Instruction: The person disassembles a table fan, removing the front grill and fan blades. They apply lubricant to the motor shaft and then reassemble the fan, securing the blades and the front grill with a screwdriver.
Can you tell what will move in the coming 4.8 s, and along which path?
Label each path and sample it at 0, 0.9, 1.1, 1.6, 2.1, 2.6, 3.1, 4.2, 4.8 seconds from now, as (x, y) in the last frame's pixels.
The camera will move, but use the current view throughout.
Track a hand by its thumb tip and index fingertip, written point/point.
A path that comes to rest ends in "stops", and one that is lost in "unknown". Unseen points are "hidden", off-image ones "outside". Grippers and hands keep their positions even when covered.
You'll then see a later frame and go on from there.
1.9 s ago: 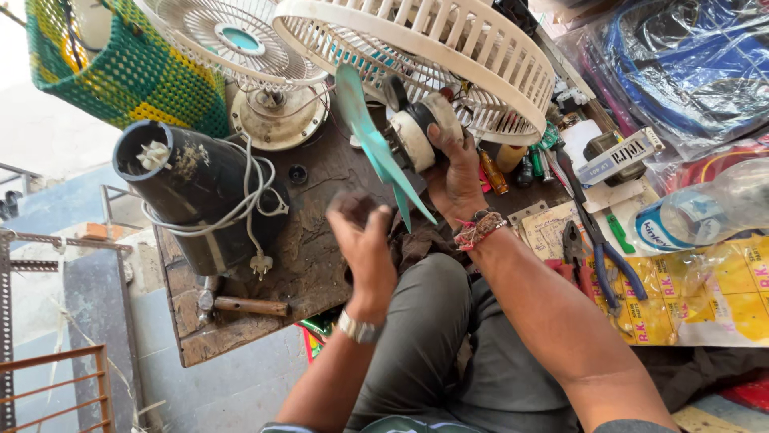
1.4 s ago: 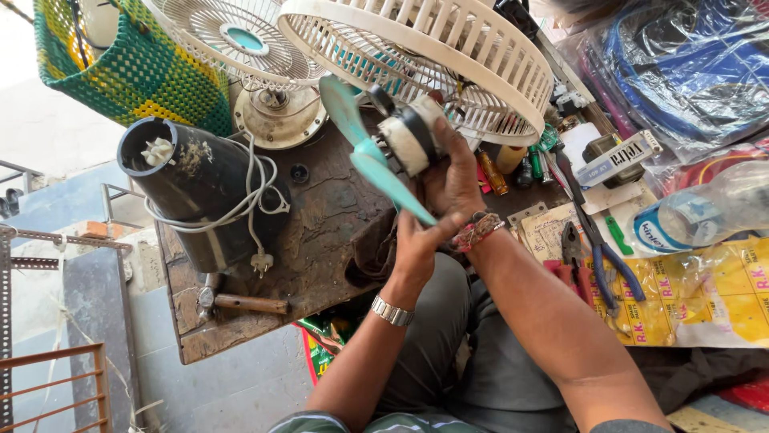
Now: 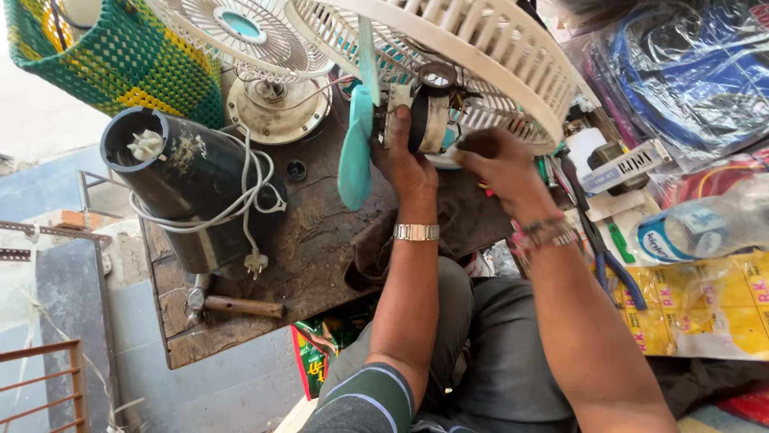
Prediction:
fan motor with teal blades: (411, 118) (394, 118) stops
black electrical tape roll: (436, 76) (417, 70) (421, 67) (419, 66) (418, 64) (416, 48) (411, 47) (419, 53) (407, 56)
left hand: (401, 112)/(385, 102) (412, 119)/(374, 107) (410, 120)/(374, 108) (408, 120)/(369, 109) (409, 121)/(371, 109) (413, 119)/(374, 106) (415, 120)/(371, 106) (411, 124)/(376, 111) (408, 123)/(376, 108)
right hand: (456, 155)/(464, 141) (413, 91)/(405, 59) (410, 87)/(407, 58) (406, 101)/(420, 47) (395, 92)/(413, 24) (426, 90)/(409, 85) (433, 71)/(427, 63) (424, 84)/(417, 81) (426, 97)/(428, 92)

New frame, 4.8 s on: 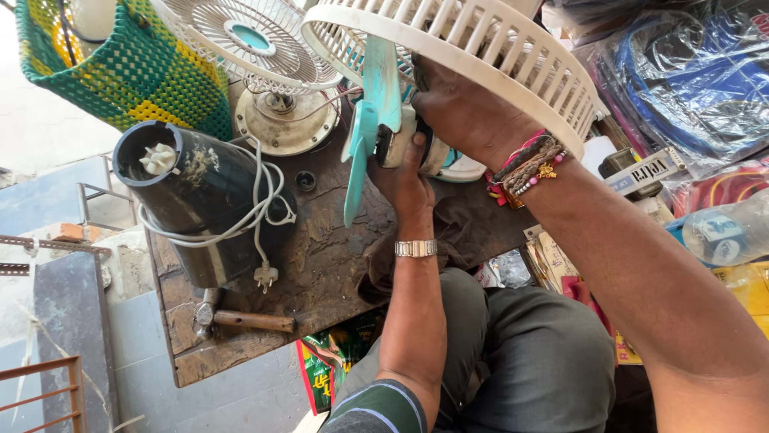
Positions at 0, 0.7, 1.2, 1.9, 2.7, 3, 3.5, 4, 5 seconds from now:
black electrical tape roll: (419, 72) (448, 175) (463, 227) (470, 223) stops
left hand: (419, 136)/(386, 122) (419, 145)/(381, 129) (418, 145)/(390, 127) (403, 152)/(400, 131) (383, 145)/(388, 123) (381, 144)/(391, 121) (391, 144)/(392, 121) (388, 145)/(394, 129) (379, 144)/(392, 123)
right hand: (438, 111)/(440, 107) (441, 95)/(438, 76) (464, 237)/(451, 217) (456, 138)/(426, 106) (480, 162)/(486, 126) (455, 148)/(467, 122) (468, 150)/(477, 123) (487, 140)/(499, 115) (492, 136)/(500, 124)

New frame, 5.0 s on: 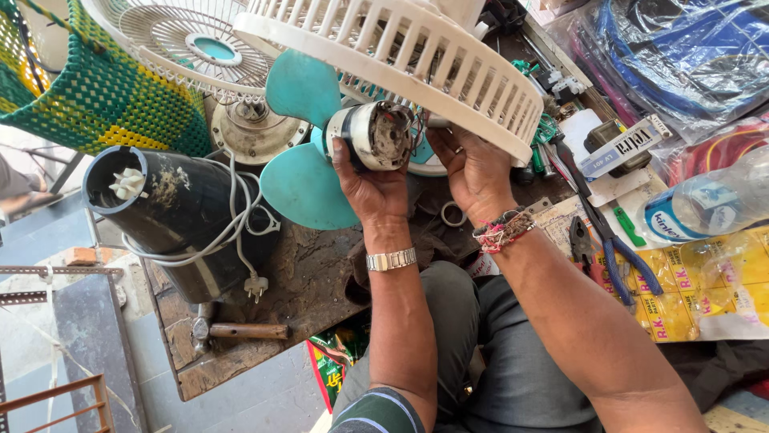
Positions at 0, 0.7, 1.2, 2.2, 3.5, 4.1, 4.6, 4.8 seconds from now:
left hand: (334, 148)/(351, 121) (344, 148)/(361, 121) (336, 154)/(354, 121) (341, 158)/(348, 123) (350, 149)/(336, 129) (351, 154)/(344, 122) (352, 156)/(349, 126) (351, 158)/(348, 127)
right hand: (454, 123)/(462, 109) (452, 106)/(447, 100) (448, 123)/(448, 114) (408, 134)/(413, 98) (406, 148)/(405, 119) (420, 141)/(429, 121) (409, 127)/(423, 101) (407, 125)/(427, 100)

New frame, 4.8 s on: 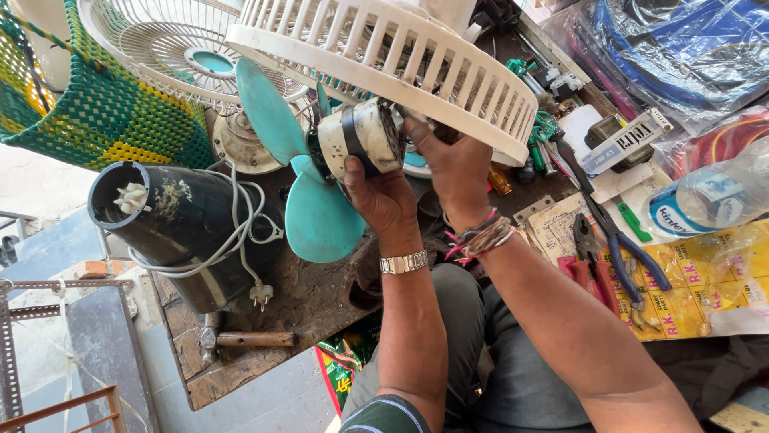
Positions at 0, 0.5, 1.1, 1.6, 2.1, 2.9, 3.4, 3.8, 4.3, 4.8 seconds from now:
right hand: (405, 128)/(424, 103) (407, 135)/(416, 93) (397, 130)/(410, 99) (403, 130)/(405, 106) (397, 134)/(403, 91) (404, 158)/(406, 102) (413, 127)/(414, 104) (402, 149)/(406, 93) (397, 143)/(406, 96) (404, 139)/(418, 100)

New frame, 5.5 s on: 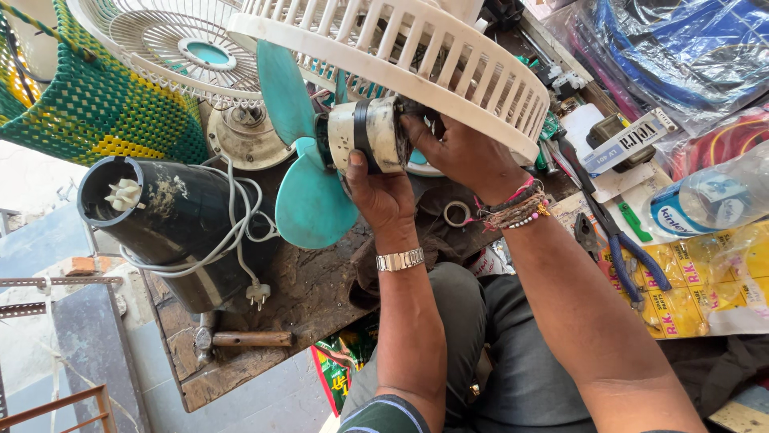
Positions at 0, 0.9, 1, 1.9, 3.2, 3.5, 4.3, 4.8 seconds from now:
right hand: (404, 121)/(411, 87) (403, 117)/(405, 90) (403, 120)/(407, 92) (401, 114)/(403, 90) (403, 113)/(410, 84) (404, 113)/(411, 86) (421, 115)/(404, 93) (414, 117)/(409, 85)

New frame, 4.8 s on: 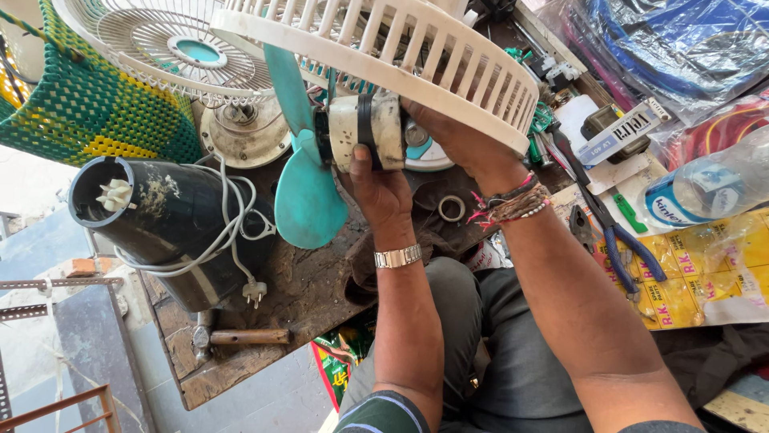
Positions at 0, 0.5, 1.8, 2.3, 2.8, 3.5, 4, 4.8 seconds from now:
left hand: (359, 153)/(350, 125) (359, 151)/(350, 124) (318, 148)/(346, 109) (322, 149)/(349, 113) (328, 149)/(355, 112) (330, 150)/(359, 111) (335, 153)/(367, 117) (336, 157)/(367, 124)
right hand: (409, 113)/(404, 82) (411, 107)/(411, 82) (395, 249)/(398, 239) (479, 217)/(475, 200) (514, 118)/(524, 107) (433, 194)/(449, 166) (426, 178)/(440, 155) (425, 182)/(447, 155)

